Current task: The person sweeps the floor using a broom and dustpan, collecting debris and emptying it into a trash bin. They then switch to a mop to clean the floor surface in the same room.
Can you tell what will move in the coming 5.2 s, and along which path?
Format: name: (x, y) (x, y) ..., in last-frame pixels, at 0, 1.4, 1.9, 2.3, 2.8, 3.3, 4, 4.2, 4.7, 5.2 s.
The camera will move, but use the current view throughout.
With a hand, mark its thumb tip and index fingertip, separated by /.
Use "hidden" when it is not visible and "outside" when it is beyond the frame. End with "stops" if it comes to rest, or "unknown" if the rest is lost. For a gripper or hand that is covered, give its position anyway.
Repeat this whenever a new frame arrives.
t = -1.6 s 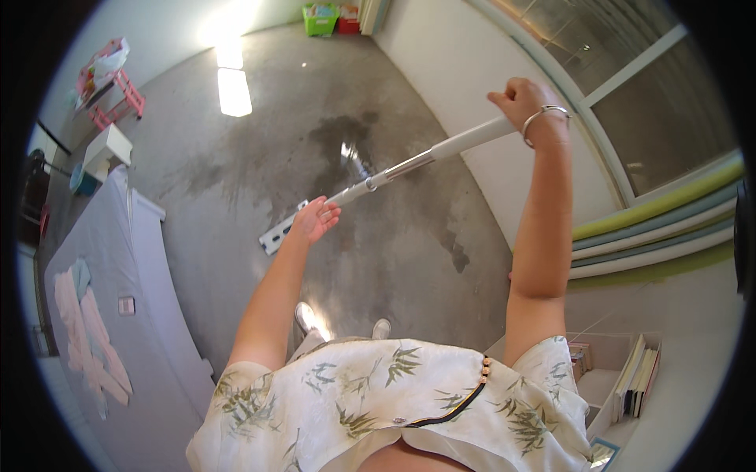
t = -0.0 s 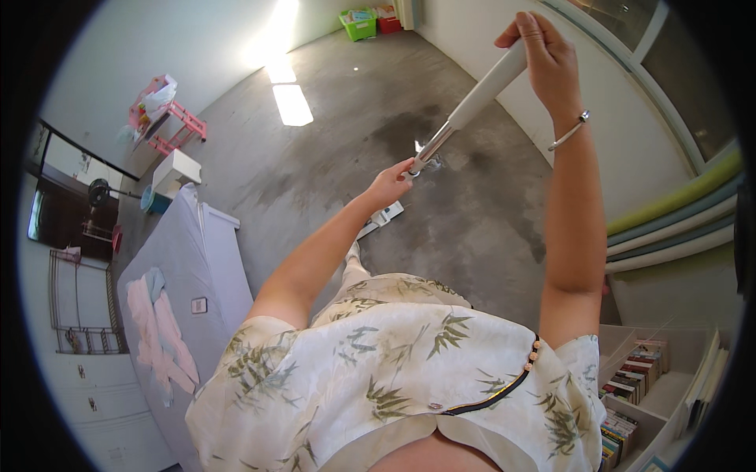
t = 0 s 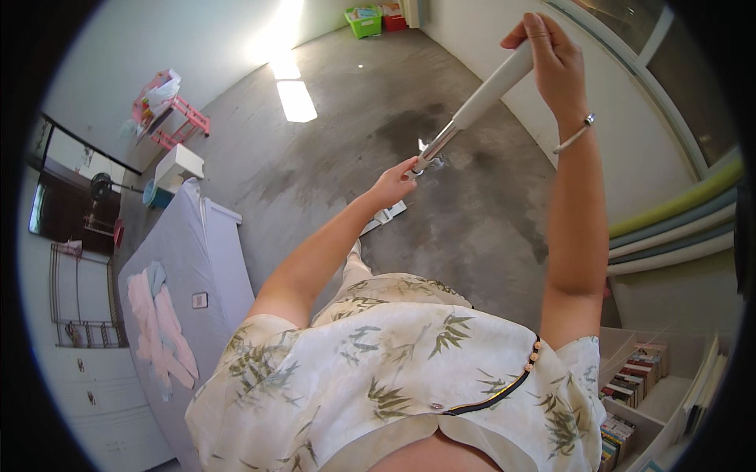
white flat mop with metal pole: (425, 157) (263, 273) (283, 322) (274, 322) (243, 279) (242, 261) (246, 257) (245, 259) (245, 266) (272, 281)
left hand: (412, 184)/(415, 157) (309, 275)/(307, 258) (328, 306)/(326, 289) (331, 304)/(330, 287) (311, 286)/(313, 270) (305, 280)/(308, 265) (310, 279)/(312, 265) (308, 280)/(311, 266) (308, 284)/(313, 270) (325, 294)/(331, 280)
right hand: (529, 18)/(515, 35) (299, 201)/(304, 217) (389, 364)/(378, 352) (360, 371)/(354, 357) (235, 283)/(245, 279) (212, 239)/(224, 239) (211, 218)/(225, 231) (206, 225)/(224, 236) (213, 273)/(240, 276) (336, 407)/(335, 403)

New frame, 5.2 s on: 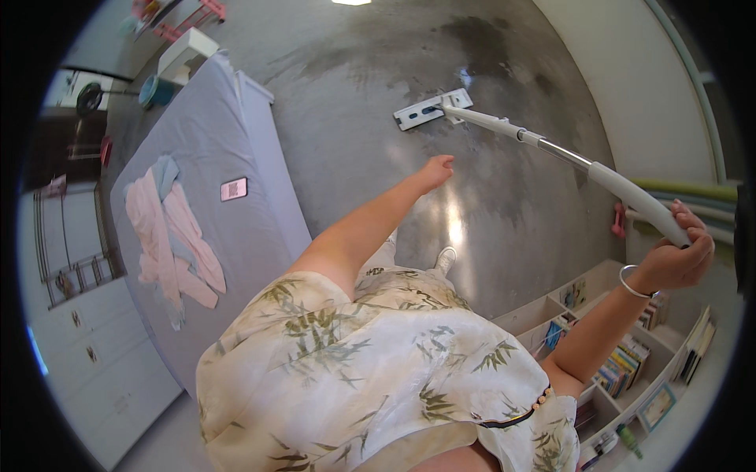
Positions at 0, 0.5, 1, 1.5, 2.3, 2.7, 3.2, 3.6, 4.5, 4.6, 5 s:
white flat mop with metal pole: (524, 136) (555, 215) (532, 223) (523, 232) (503, 180) (536, 249) (568, 256) (530, 279) (618, 204) (619, 205) (616, 210)
left hand: (453, 172)/(454, 158) (494, 176)/(488, 165) (509, 197)/(507, 196) (506, 211)/(502, 214) (479, 162)/(478, 168) (523, 224)/(518, 230) (553, 235)/(550, 239) (524, 269)/(521, 271) (569, 188)/(566, 188) (575, 195)/(571, 193) (586, 215)/(581, 209)
right hand: (703, 232)/(689, 236) (626, 318)/(620, 315) (587, 338)/(585, 327) (574, 347)/(574, 335) (556, 295)/(554, 286) (564, 370)/(562, 360) (601, 366)/(597, 357) (542, 383)/(541, 374) (623, 273)/(616, 261) (624, 269)/(616, 258) (622, 266)/(614, 259)

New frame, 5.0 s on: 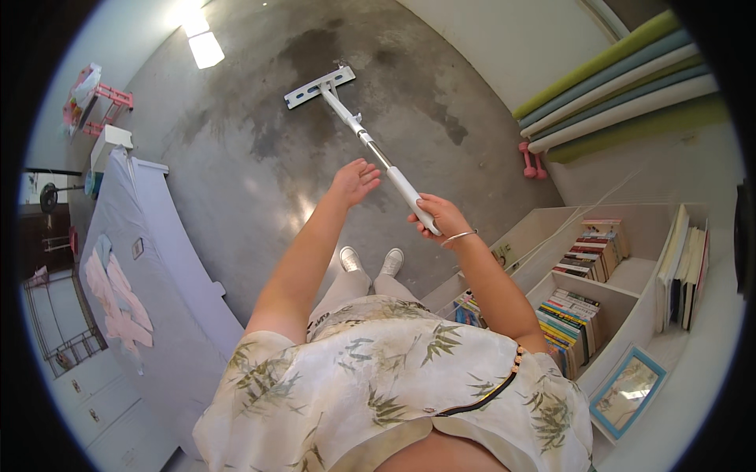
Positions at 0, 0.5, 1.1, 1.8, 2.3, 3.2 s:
white flat mop with metal pole: (363, 136) (340, 135) (334, 149) (315, 145) (321, 142) (288, 123)
left hand: (362, 163)/(364, 160) (358, 182)/(362, 181) (375, 200)/(388, 208) (333, 201)/(348, 206) (345, 212)/(346, 207) (299, 196)/(297, 184)
right hand: (421, 202)/(413, 198) (404, 199)/(395, 197) (384, 220)/(378, 235) (345, 173)/(344, 180) (333, 176)/(330, 184) (296, 162)/(292, 171)

